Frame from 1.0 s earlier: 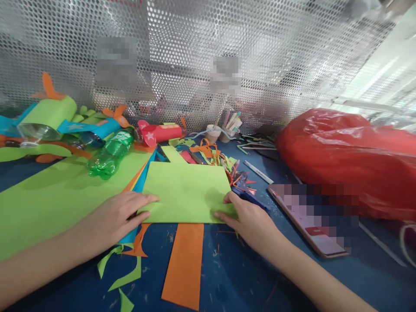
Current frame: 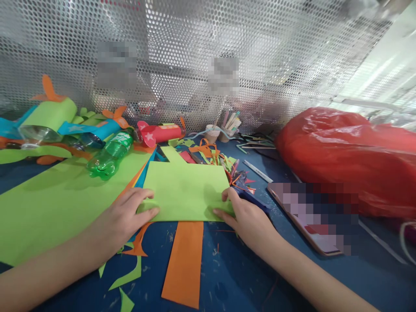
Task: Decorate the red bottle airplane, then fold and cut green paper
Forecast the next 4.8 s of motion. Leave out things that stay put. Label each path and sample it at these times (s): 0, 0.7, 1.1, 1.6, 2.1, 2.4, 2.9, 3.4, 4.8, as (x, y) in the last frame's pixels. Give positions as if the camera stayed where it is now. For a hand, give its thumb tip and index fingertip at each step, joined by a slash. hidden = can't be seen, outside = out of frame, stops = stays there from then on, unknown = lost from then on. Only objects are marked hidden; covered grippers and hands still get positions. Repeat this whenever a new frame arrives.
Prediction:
left hand: (140, 211)/(157, 213) (139, 215)/(175, 220) (144, 221)/(172, 223) (151, 233)/(174, 224) (163, 240)/(179, 222) (168, 242)/(179, 222) (168, 243)/(181, 223) (161, 235)/(170, 225) (139, 211)/(115, 231)
right hand: (217, 209)/(222, 204) (217, 209)/(219, 208) (217, 209)/(220, 208) (217, 210)/(221, 208) (217, 208)/(222, 206) (203, 222)/(197, 207) (194, 236)/(186, 218) (215, 222)/(217, 235) (236, 217)/(245, 237)

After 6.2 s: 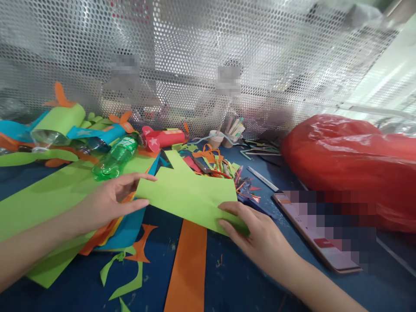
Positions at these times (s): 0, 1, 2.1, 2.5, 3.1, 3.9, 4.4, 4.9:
light green paper sheet: (190, 197) (194, 214) (195, 202) (198, 235) (208, 203) (195, 213) (182, 212) hidden
left hand: (148, 200)/(155, 180) (163, 239)/(168, 229) (143, 205)/(161, 207) (149, 208)/(157, 212) (149, 199)/(152, 190) (160, 212)/(159, 183) (159, 203)/(161, 203) unknown
right hand: (223, 218)/(219, 210) (208, 254)/(205, 244) (237, 211)/(241, 216) (227, 283)/(203, 234) (257, 200)/(227, 196) (226, 203)/(227, 203) (221, 208)/(222, 201) (223, 192)/(220, 192)

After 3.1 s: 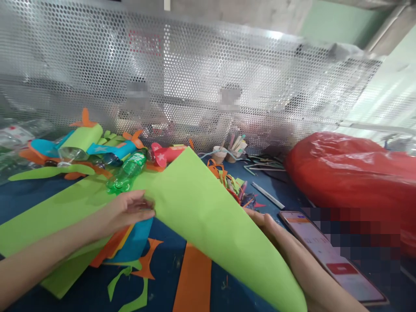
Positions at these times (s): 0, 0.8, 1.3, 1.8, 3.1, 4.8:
light green paper sheet: (211, 218) (199, 229) (186, 227) hidden (160, 144) (167, 148)
scissors with yellow and red handles: hidden hidden hidden (222, 197) (225, 196) (221, 208)
left hand: (156, 213)/(159, 204) (166, 227)/(165, 197) (165, 217)/(166, 218) unknown
right hand: (257, 217)/(230, 212) (229, 219)/(230, 219) (224, 224)/(225, 217) (226, 208)/(223, 208) (232, 178)/(208, 198) (211, 191)/(207, 220)

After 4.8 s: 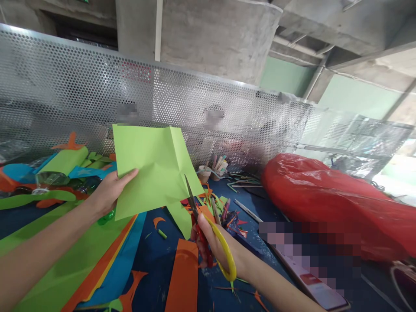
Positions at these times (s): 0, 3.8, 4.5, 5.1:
light green paper sheet: (154, 170) (156, 170) (165, 175) (165, 175)
scissors with yellow and red handles: (204, 227) hidden (205, 219) (205, 218)
left hand: (141, 170)/(142, 169) (142, 171)/(145, 169) (151, 174)/(153, 173) (150, 174)/(151, 173)

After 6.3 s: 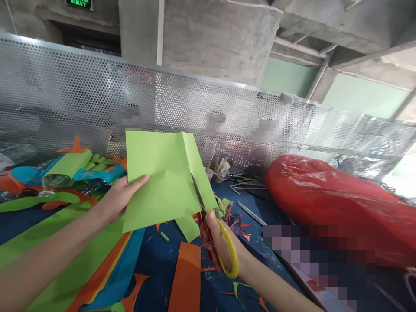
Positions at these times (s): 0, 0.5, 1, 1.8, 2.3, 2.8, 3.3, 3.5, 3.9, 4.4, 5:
light green paper sheet: (166, 178) (161, 179) (163, 181) (163, 183) (167, 188) (166, 188) (167, 187) (168, 187) (169, 188) (168, 187) (164, 188)
left hand: (150, 176)/(153, 176) (150, 176)/(152, 177) (152, 178)/(155, 179) (155, 180)/(156, 183) (157, 183)/(159, 184) (157, 183)/(158, 184) (156, 182)/(159, 182) (157, 183)/(159, 182) (157, 183)/(160, 181) (156, 183)/(159, 182) (156, 183)/(157, 184)

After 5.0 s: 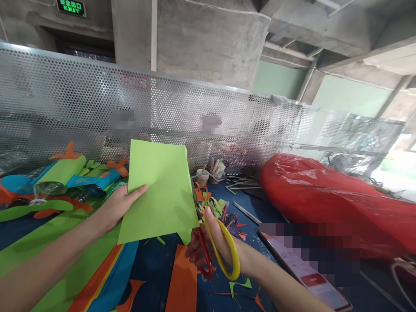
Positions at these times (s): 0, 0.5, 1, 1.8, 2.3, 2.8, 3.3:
light green paper sheet: (159, 191) (159, 194) (165, 198) (169, 200) stops
left hand: (151, 186)/(152, 187) (151, 190)/(151, 192) (156, 194)/(157, 194) (160, 192)/(161, 194) stops
right hand: (198, 205)/(192, 248) (198, 202)/(191, 245) (199, 207)/(201, 249) (203, 204)/(196, 244) (206, 203)/(197, 241) (209, 203)/(206, 240) (207, 200)/(205, 234)

